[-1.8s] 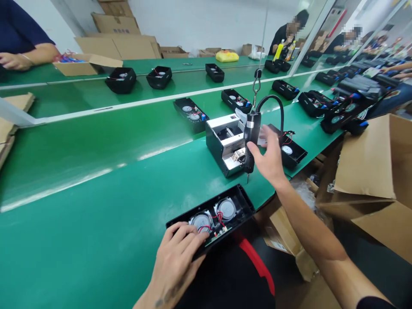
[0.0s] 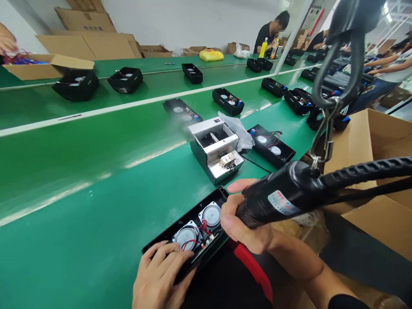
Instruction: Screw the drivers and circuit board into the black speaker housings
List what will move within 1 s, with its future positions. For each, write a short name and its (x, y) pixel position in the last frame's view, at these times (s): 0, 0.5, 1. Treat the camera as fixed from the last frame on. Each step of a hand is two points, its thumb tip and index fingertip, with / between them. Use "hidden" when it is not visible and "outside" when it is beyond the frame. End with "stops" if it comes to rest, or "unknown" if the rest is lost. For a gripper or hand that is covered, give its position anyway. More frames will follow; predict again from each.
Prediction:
left hand: (185, 256)/(191, 256) (189, 258)/(193, 254) (188, 251)/(189, 247)

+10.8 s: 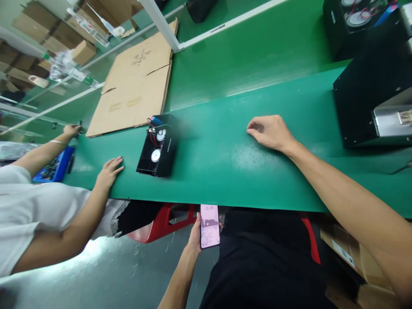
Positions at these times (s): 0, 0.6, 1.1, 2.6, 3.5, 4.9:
right hand: (250, 131)/(247, 132) (250, 131)/(247, 132) (250, 131)/(247, 132) (249, 130)/(249, 131) (250, 130)/(248, 130) (241, 125)/(240, 124)

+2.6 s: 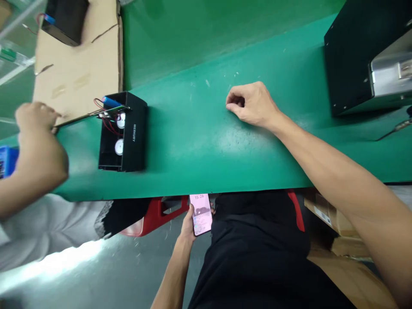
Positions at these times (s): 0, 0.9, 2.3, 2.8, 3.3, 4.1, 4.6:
black speaker housing with two drivers: (123, 132) (123, 132) (123, 132) (123, 132) (123, 132) (213, 144) (234, 149)
right hand: (228, 107)/(228, 107) (230, 107)/(228, 107) (218, 101)/(217, 99) unknown

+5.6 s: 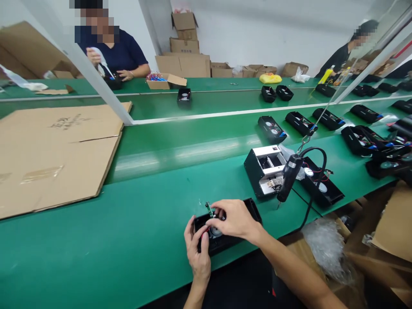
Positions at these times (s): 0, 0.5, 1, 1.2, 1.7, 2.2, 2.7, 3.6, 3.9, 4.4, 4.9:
black electric screwdriver: (289, 178) (289, 178) (289, 178) (289, 178) (289, 178) (289, 178) (289, 178) (289, 178) (289, 178) (290, 176) (304, 184)
black speaker housing with two drivers: (227, 226) (226, 224) (227, 223) (227, 221) (228, 220) (224, 209) (225, 211) (225, 208) (225, 210) (228, 224) (225, 222)
left hand: (203, 234)/(207, 226) (210, 233)/(213, 229) (215, 244)/(221, 227) (214, 242)/(223, 225) (215, 240)/(225, 226) (219, 223)/(219, 204) (218, 225)/(218, 207) (217, 220)/(217, 204) (218, 220)/(218, 204) (215, 238)/(226, 226) (214, 234)/(222, 224)
right hand: (210, 218)/(209, 211) (239, 233)/(236, 237) (236, 237)/(228, 243) (238, 237)/(228, 242) (234, 237)/(223, 235) (226, 216)/(214, 213) (222, 225)/(214, 210) (222, 218)/(218, 211) (222, 220)/(215, 210) (287, 185)/(296, 173) (290, 181)/(295, 179)

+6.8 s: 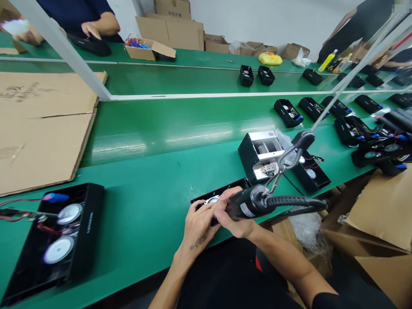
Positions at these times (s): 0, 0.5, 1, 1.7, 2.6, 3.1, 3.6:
black electric screwdriver: (243, 205) (237, 225) (299, 191) (274, 176) (297, 152) (321, 198) (279, 208)
black speaker housing with two drivers: (220, 203) (224, 204) (222, 196) (221, 192) (214, 209) (211, 213) (209, 214)
left hand: (217, 215)/(222, 210) (217, 219)/(222, 215) (218, 210)/(219, 190) (214, 199)/(216, 182) (217, 228)/(219, 214) (227, 218)/(228, 210) (227, 218)/(225, 207)
right hand: (214, 214)/(219, 204) (209, 230)/(211, 222) (274, 184)/(283, 176) (259, 179)/(265, 174) (279, 151)/(284, 149) (288, 194)/(298, 183) (250, 209)/(257, 196)

